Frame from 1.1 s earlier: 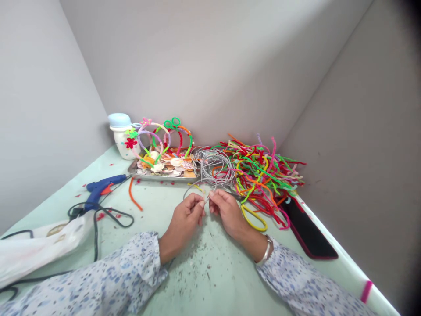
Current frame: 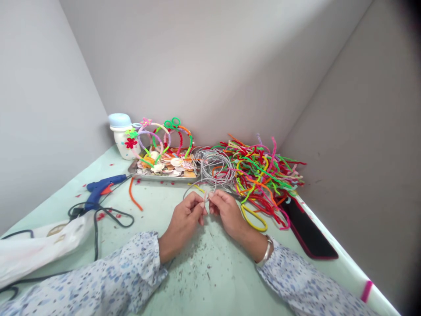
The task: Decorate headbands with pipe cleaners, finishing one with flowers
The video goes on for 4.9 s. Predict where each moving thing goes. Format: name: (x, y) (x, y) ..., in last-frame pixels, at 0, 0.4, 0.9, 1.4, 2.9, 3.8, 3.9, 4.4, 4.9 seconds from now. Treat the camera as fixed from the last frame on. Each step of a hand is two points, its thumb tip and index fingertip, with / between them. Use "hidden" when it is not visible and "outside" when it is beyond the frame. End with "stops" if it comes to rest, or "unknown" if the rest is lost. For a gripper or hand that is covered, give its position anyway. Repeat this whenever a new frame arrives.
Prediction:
thin gray wire headband loop: (196, 184) (196, 184) (196, 184) (196, 185) (196, 184) (197, 184) (197, 184) (199, 183) (207, 182)
right hand: (210, 193)/(212, 205) (210, 192)/(212, 204) (211, 192)/(213, 204) (210, 194)/(212, 206) (209, 194)/(213, 206) (208, 198)/(209, 205) (207, 199)/(208, 205) (205, 200)/(205, 203) (206, 199)/(203, 199)

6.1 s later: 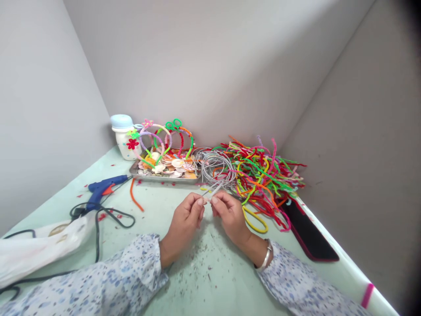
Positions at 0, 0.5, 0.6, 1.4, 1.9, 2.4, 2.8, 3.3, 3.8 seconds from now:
thin gray wire headband loop: (213, 186) (203, 184) (201, 184) stops

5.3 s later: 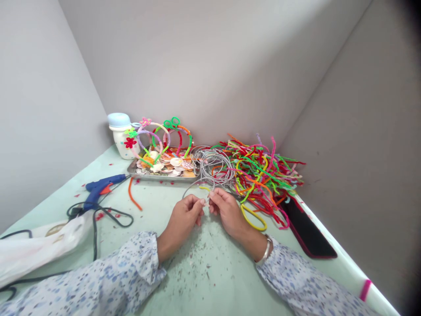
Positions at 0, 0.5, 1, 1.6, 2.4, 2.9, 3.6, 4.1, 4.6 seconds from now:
right hand: (211, 192)/(212, 203) (211, 192)/(213, 203) (210, 192)/(212, 203) (210, 192)/(212, 204) (211, 191)/(213, 203) (210, 194)/(210, 200) (204, 199)/(204, 203) (204, 199)/(203, 203) (205, 199)/(207, 201)

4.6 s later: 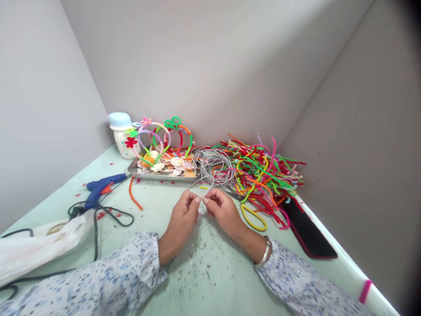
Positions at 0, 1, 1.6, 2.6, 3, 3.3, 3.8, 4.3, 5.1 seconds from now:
right hand: (205, 199)/(207, 201) (206, 197)/(205, 207) (206, 197)/(208, 207) (205, 196)/(206, 205) (206, 196)/(207, 205) (206, 196)/(207, 204) (209, 193)/(208, 203) stops

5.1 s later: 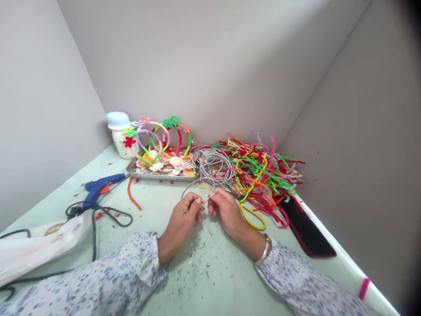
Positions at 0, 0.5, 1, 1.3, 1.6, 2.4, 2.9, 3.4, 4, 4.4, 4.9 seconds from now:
right hand: (211, 192)/(211, 202) (209, 194)/(211, 204) (209, 195)/(211, 204) (209, 194)/(211, 204) (209, 194)/(211, 204) (208, 194)/(212, 205) (209, 194)/(212, 205) (209, 194)/(212, 205) (206, 199)/(207, 203) stops

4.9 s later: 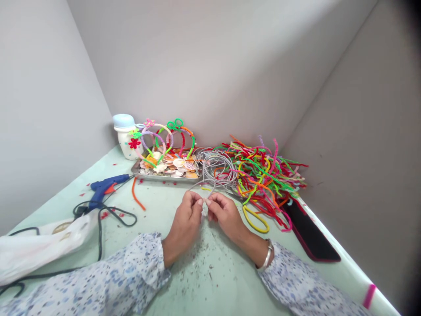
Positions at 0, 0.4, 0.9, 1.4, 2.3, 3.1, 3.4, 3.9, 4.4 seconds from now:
left hand: (202, 201)/(202, 204) (203, 201)/(203, 205) (204, 203)/(206, 208) (208, 204)/(209, 210) (213, 203)/(213, 212) (212, 199)/(214, 209) (212, 200)/(215, 210) (211, 202)/(211, 214) (205, 198)/(210, 201)
right hand: (207, 201)/(209, 207) (208, 200)/(208, 208) (210, 202)/(211, 208) (211, 199)/(213, 206) (212, 194)/(214, 204) (215, 194)/(214, 202) (215, 193)/(216, 205) (214, 193)/(214, 204) (223, 187)/(218, 194)

